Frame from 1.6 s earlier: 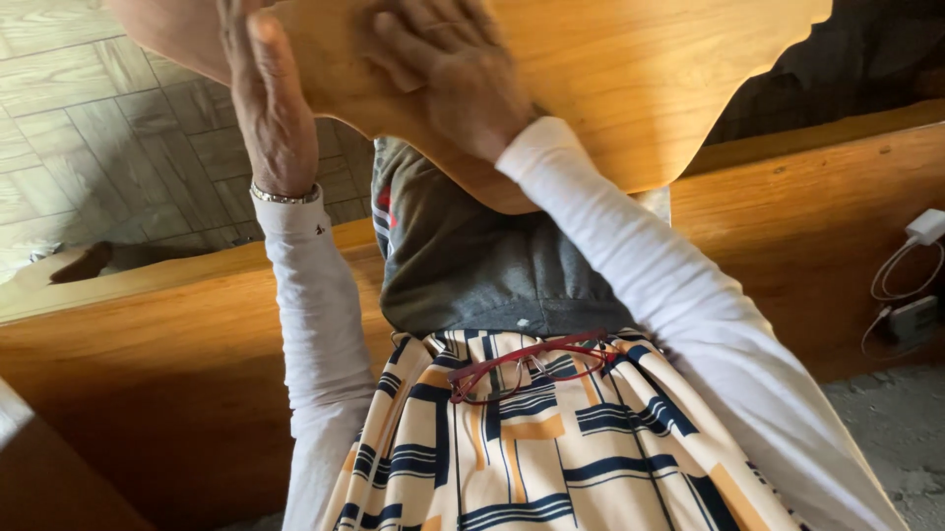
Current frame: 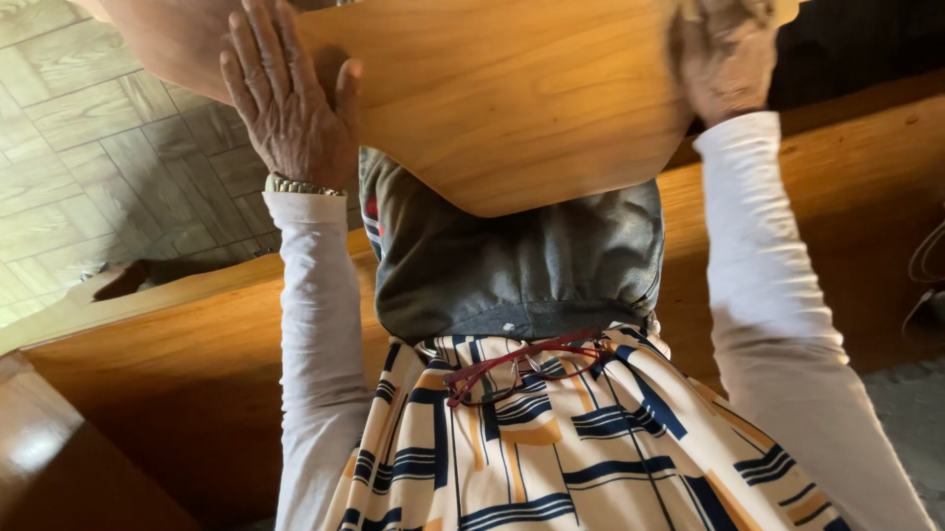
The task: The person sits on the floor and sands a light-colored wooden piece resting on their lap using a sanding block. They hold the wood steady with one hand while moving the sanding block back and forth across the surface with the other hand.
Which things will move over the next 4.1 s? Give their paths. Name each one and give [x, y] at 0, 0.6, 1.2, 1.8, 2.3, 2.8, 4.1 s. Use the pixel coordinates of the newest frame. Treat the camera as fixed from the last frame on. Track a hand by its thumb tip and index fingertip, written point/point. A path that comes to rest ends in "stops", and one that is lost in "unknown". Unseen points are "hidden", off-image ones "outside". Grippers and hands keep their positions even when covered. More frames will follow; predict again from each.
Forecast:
brown sanding block: [694, 30] [381, 44] [274, 81] [620, 52] [392, 78] [244, 86] hidden
light-colored curved wooden panel: [517, 89] [542, 69] [545, 59] [529, 73] [536, 66] [538, 57] [531, 87]
left hand: [357, 65]/[277, 6] [258, 93]/[197, 62] [239, 96]/[176, 61] [180, 105]/[213, 50] [144, 138]/[205, 80] [121, 141]/[167, 91] [413, 75]/[356, 8]
right hand: [685, 5]/outside [402, 76]/[351, 27] [268, 120]/[233, 72] [621, 94]/[603, 59] [402, 126]/[357, 96] [246, 119]/[215, 82] [730, 23]/[723, 45]

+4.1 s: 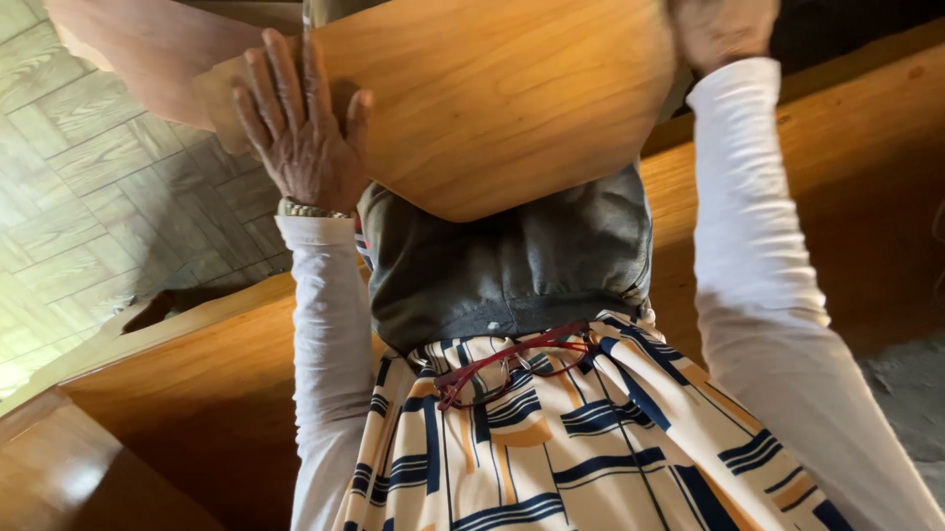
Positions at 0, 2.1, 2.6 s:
light-colored curved wooden panel: [487, 91] [502, 87] [519, 79]
left hand: [368, 95]/[306, 37] [344, 94]/[266, 43] [281, 101]/[256, 45]

